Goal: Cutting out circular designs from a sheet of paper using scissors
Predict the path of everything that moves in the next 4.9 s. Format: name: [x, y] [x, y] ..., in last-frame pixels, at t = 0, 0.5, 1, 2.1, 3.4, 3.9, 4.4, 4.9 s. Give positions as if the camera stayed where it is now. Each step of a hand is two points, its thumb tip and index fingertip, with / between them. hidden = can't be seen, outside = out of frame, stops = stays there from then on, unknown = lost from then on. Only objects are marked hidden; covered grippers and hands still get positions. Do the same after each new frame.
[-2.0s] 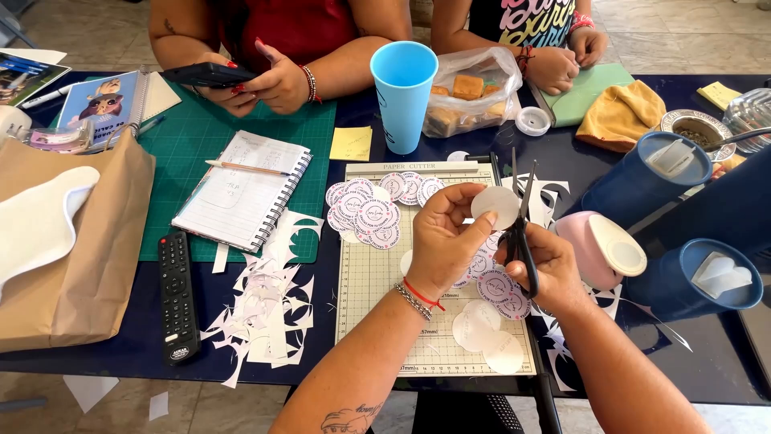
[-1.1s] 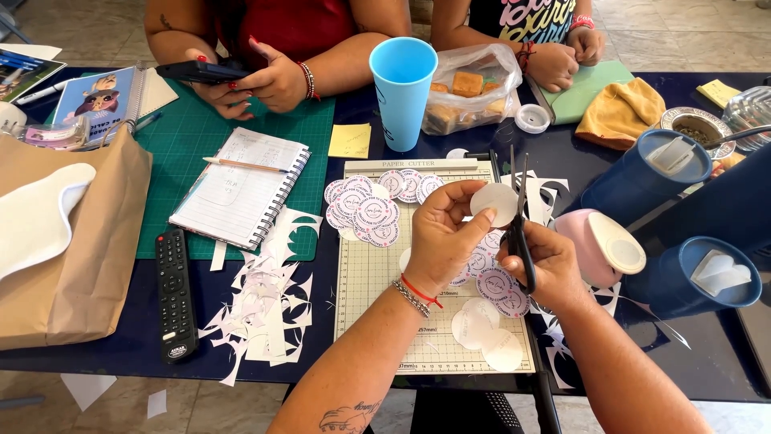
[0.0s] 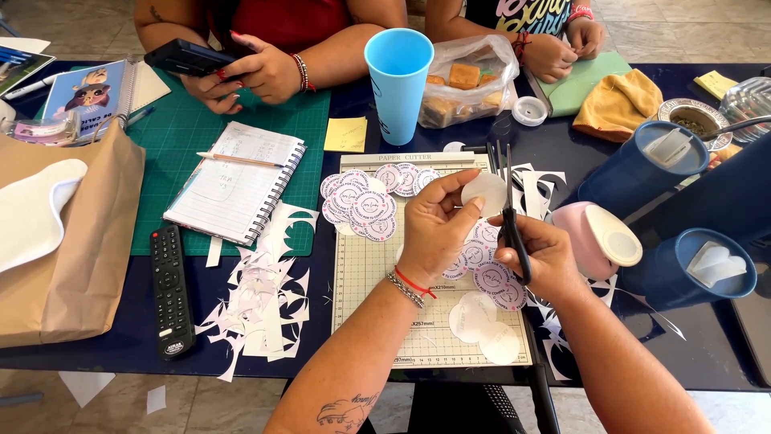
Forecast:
black-handled scissors: [508, 216] [505, 217] [504, 218] [540, 223] [574, 207] [569, 206] [507, 223] [511, 222]
round printed paper label: [484, 195] [479, 195] [475, 193] [485, 204] [518, 219] [492, 202] [483, 200] [485, 203]
left hand: [484, 201]/[478, 172] [477, 200]/[475, 171] [472, 199]/[471, 167] [480, 207]/[485, 184] [492, 198]/[501, 220] [490, 204]/[483, 179] [483, 201]/[478, 190] [485, 205]/[481, 193]
right hand: [495, 254]/[496, 222] [493, 254]/[494, 225] [492, 254]/[494, 226] [485, 241]/[512, 209] [520, 224]/[540, 201] [517, 226]/[539, 201] [493, 262]/[493, 224] [494, 259]/[495, 230]

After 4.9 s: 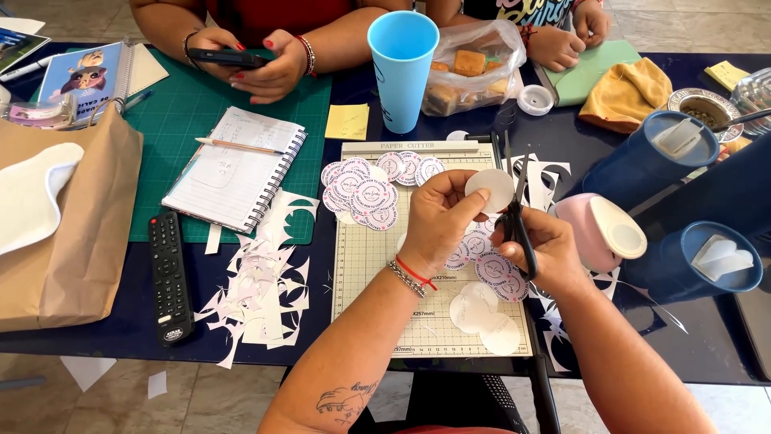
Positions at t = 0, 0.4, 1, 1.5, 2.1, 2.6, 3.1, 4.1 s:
round printed paper label: [489, 190] [491, 192] [490, 191] [488, 190] [485, 189] [483, 187] [478, 186] [472, 185]
left hand: [489, 193]/[485, 180] [491, 194]/[487, 181] [490, 192]/[487, 180] [486, 191]/[483, 178] [485, 189]/[484, 176] [483, 186]/[482, 175] [478, 183]/[477, 173] [471, 180]/[470, 171]

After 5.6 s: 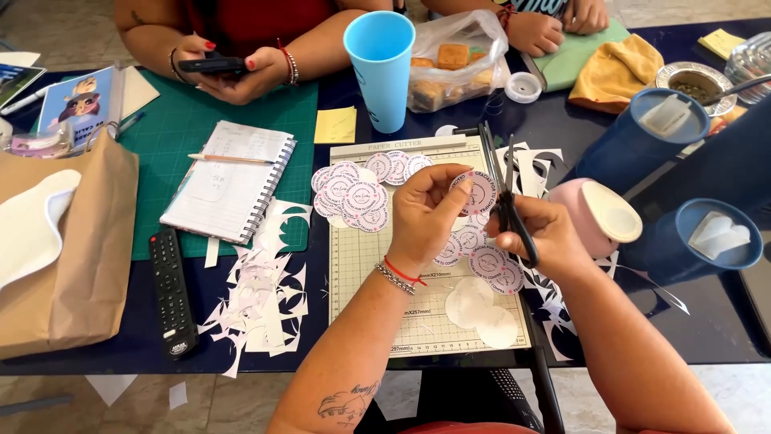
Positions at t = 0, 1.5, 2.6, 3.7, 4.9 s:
round printed paper label: [473, 193] [470, 192] [469, 176] [476, 183] [475, 185]
left hand: [473, 183]/[472, 172] [469, 181]/[471, 168] [464, 176]/[450, 160] [473, 186]/[463, 175] [472, 186]/[462, 176]

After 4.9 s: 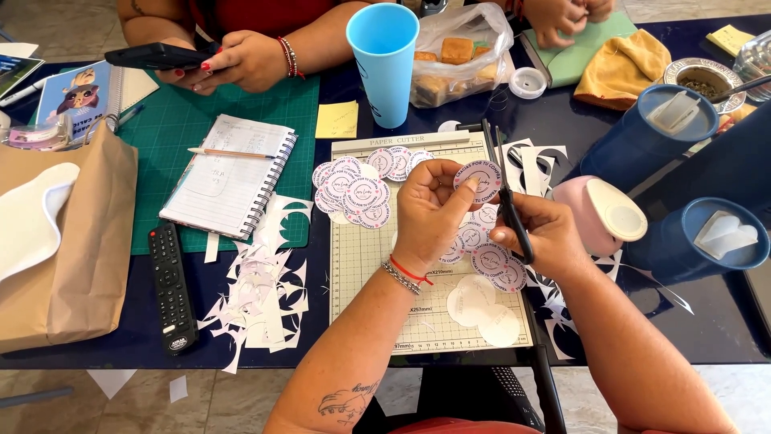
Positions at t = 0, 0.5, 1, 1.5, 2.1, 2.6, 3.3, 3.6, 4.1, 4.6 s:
black-handled scissors: [506, 198] [505, 199] [503, 200] [499, 201] [498, 203] [497, 203] [516, 188] [521, 184] [514, 188] [557, 172]
round printed paper label: [477, 182] [475, 181] [470, 180] [466, 179] [461, 178] [458, 177] [377, 149] [344, 181] stops
round printed paper label: hidden hidden hidden hidden hidden hidden [409, 248] [409, 248] [414, 248] [500, 200]
left hand: [474, 183]/[465, 172] [471, 181]/[463, 170] [467, 177]/[461, 167] [463, 176]/[459, 165] [458, 175]/[455, 162] [456, 175]/[453, 156] [359, 143]/[355, 122] [362, 187]/[333, 175] [414, 257]/[403, 233] [486, 209]/[509, 211]
right hand: [489, 236]/[493, 203] [488, 236]/[493, 203] [487, 239]/[491, 205] [486, 241]/[489, 207] [484, 242]/[488, 210] [485, 244]/[489, 212] [496, 224]/[502, 196] [501, 215]/[505, 190] [492, 220]/[499, 191] [519, 209]/[524, 181]

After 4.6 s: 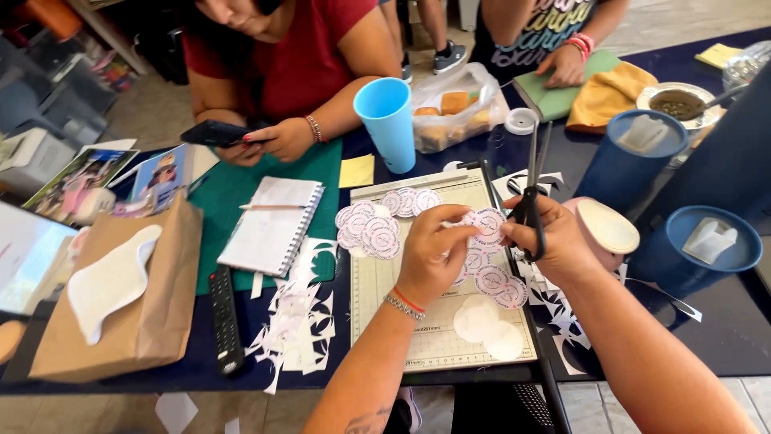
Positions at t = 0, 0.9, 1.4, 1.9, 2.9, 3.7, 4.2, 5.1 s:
black-handled scissors: [531, 195] [534, 196] [523, 202] [522, 200] [478, 243] stops
round printed paper label: [484, 224] [473, 227] [423, 202] stops
round printed paper label: [453, 271] [453, 271] [453, 271] [453, 271] [445, 236] stops
left hand: [463, 231]/[479, 230] [455, 232]/[453, 238] [406, 211]/[407, 216] [442, 247]/[431, 240] [436, 235]/[425, 220] [439, 242]/[428, 229] stops
right hand: [502, 230]/[506, 206] [499, 222]/[504, 203] [492, 231]/[498, 210] [492, 226]/[498, 210] [473, 283]/[468, 245] [477, 283]/[474, 252] stops

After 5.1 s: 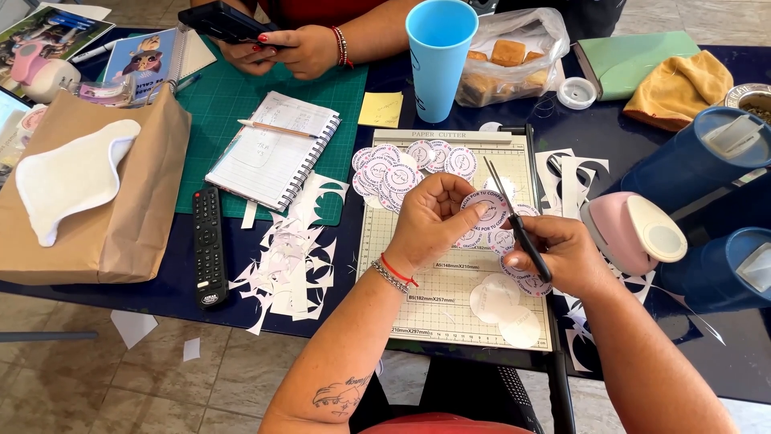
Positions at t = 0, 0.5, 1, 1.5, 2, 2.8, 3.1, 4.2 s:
round printed paper label: [484, 211] [481, 202] [491, 195] [483, 191] [486, 202] [485, 202] [485, 202] [480, 198]
left hand: [484, 208]/[473, 191] [482, 205]/[471, 187] [488, 211]/[484, 196] [482, 198]/[469, 160] [489, 202]/[478, 181] [485, 202]/[473, 184] [487, 201]/[475, 185] [482, 198]/[475, 178]

